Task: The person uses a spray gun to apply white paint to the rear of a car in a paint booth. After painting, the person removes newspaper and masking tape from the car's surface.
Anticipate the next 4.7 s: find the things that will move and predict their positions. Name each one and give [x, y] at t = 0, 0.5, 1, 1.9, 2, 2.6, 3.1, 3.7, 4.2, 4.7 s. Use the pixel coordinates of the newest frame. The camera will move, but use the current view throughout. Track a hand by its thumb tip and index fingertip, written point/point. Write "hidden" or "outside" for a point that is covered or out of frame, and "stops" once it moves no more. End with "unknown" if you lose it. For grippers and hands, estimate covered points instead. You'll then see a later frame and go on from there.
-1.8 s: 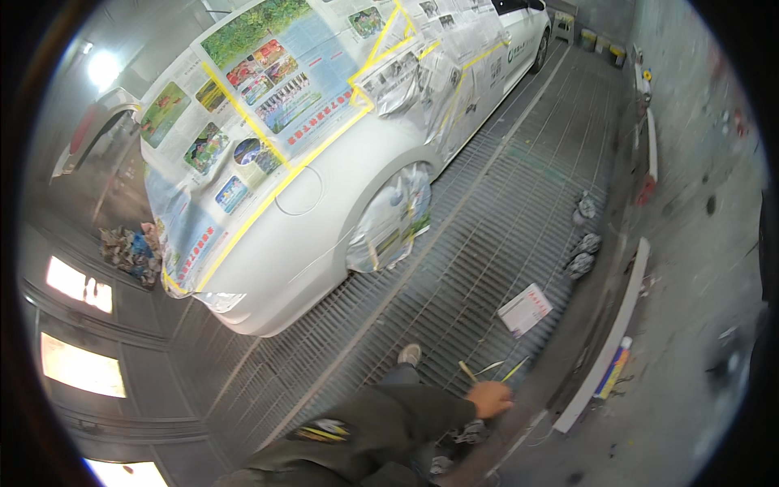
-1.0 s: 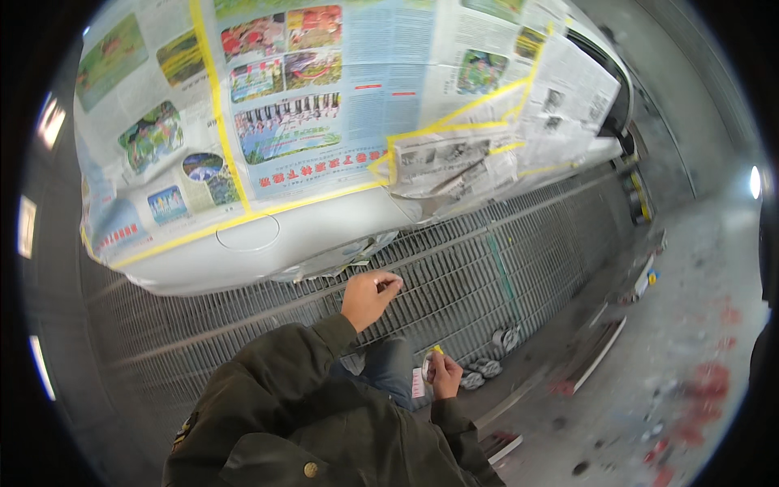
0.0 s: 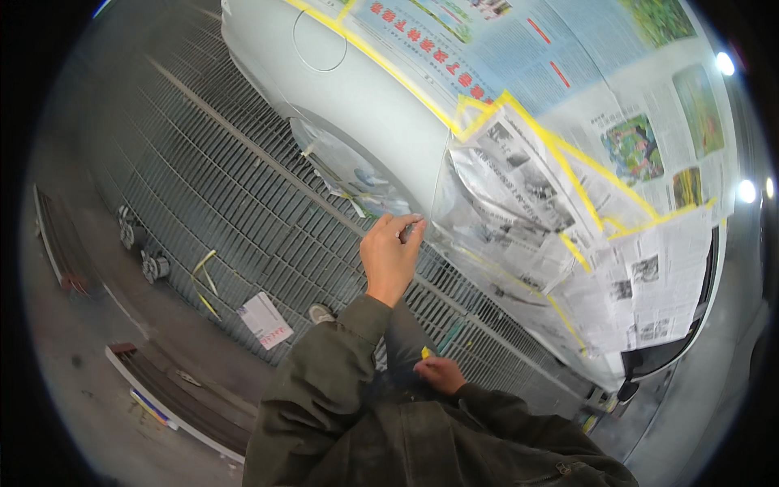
roll of yellow masking tape: [425, 358] [475, 334] [476, 327] [478, 328] [478, 328] [480, 328] hidden hidden hidden hidden
black-and-white newspaper sheet with taped edge: [514, 195] [514, 195] [526, 188] [527, 188] [527, 188] [530, 182] [533, 193] [537, 226] stops
left hand: [424, 225]/[417, 220] [495, 135]/[487, 127] [480, 135]/[470, 132] [486, 148]/[483, 147] [489, 156]/[484, 155] [497, 113]/[488, 111] [507, 147]/[505, 141] [499, 199]/[489, 189] [501, 190]/[488, 189] [493, 194]/[479, 194]
right hand: [417, 367]/[416, 367] [471, 341]/[471, 345] [472, 334]/[471, 339] [474, 337]/[474, 340] [474, 336]/[474, 340] [475, 334]/[475, 340] [476, 335]/[477, 339] [476, 336]/[477, 340] [479, 339]/[478, 337] [483, 326]/[483, 329]

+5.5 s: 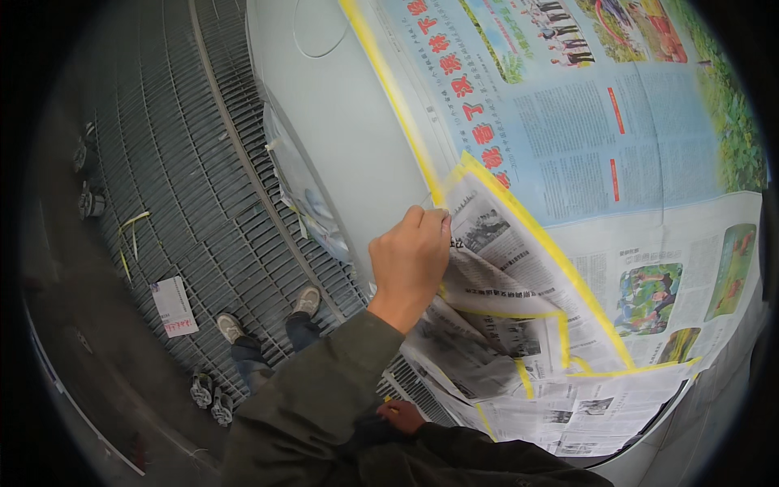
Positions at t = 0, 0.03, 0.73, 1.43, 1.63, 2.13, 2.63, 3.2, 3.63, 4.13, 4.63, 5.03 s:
roll of yellow masking tape: [386, 402] [386, 402] [382, 399] [383, 395] [384, 395] [384, 393] [383, 393] [385, 392] [387, 390] [380, 384] [333, 360] [258, 329]
long strip of yellow masking tape: [363, 37] [363, 37] [363, 37] [363, 37] [363, 37] [363, 37] [363, 37] [363, 37] outside [382, 99] outside outside
left hand: [451, 221]/[446, 219] [451, 220]/[446, 218] [444, 217]/[437, 215] [433, 222]/[428, 219] [447, 222]/[441, 218] [437, 221]/[433, 213] [443, 224]/[429, 218] [426, 213]/[417, 206] [419, 181]/[416, 172] [360, 88]/[359, 74] unknown
right hand: [380, 409]/[378, 412] [379, 409]/[377, 411] [374, 404]/[372, 408] [376, 401]/[373, 405] [375, 400]/[373, 404] [376, 398]/[373, 402] [376, 398]/[373, 403] [378, 398]/[374, 402] [377, 396]/[374, 401] [370, 391]/[367, 394] [320, 365]/[319, 368] [241, 332]/[244, 337]

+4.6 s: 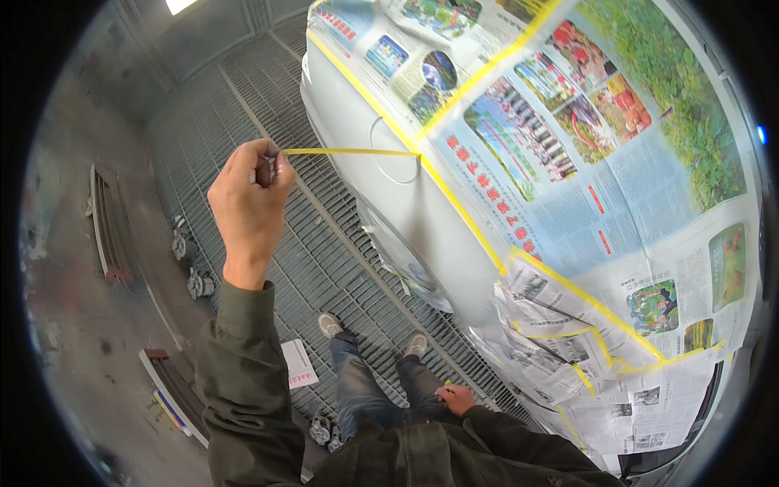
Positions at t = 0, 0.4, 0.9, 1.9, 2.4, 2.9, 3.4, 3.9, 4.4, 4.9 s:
roll of yellow masking tape: [446, 387] [389, 371] [339, 319] [256, 145] [230, 102] [232, 75] [182, 92] [149, 145] [129, 204] hidden
long strip of yellow masking tape: [359, 151] [286, 100] [206, 63] [217, 71] [217, 55] [217, 37] [218, 18] [146, 81] [105, 223] [166, 250]
left hand: [279, 157]/[272, 151] [179, 93]/[175, 89] [90, 69]/[86, 70] unknown
right hand: [436, 392]/[434, 395] [377, 375]/[378, 378] [331, 320]/[333, 325] [250, 143]/[248, 151] [226, 98]/[224, 104] [225, 70]/[223, 77] [182, 84]/[184, 88] [151, 141]/[153, 140] [131, 210]/[132, 205] [137, 221]/[139, 224]

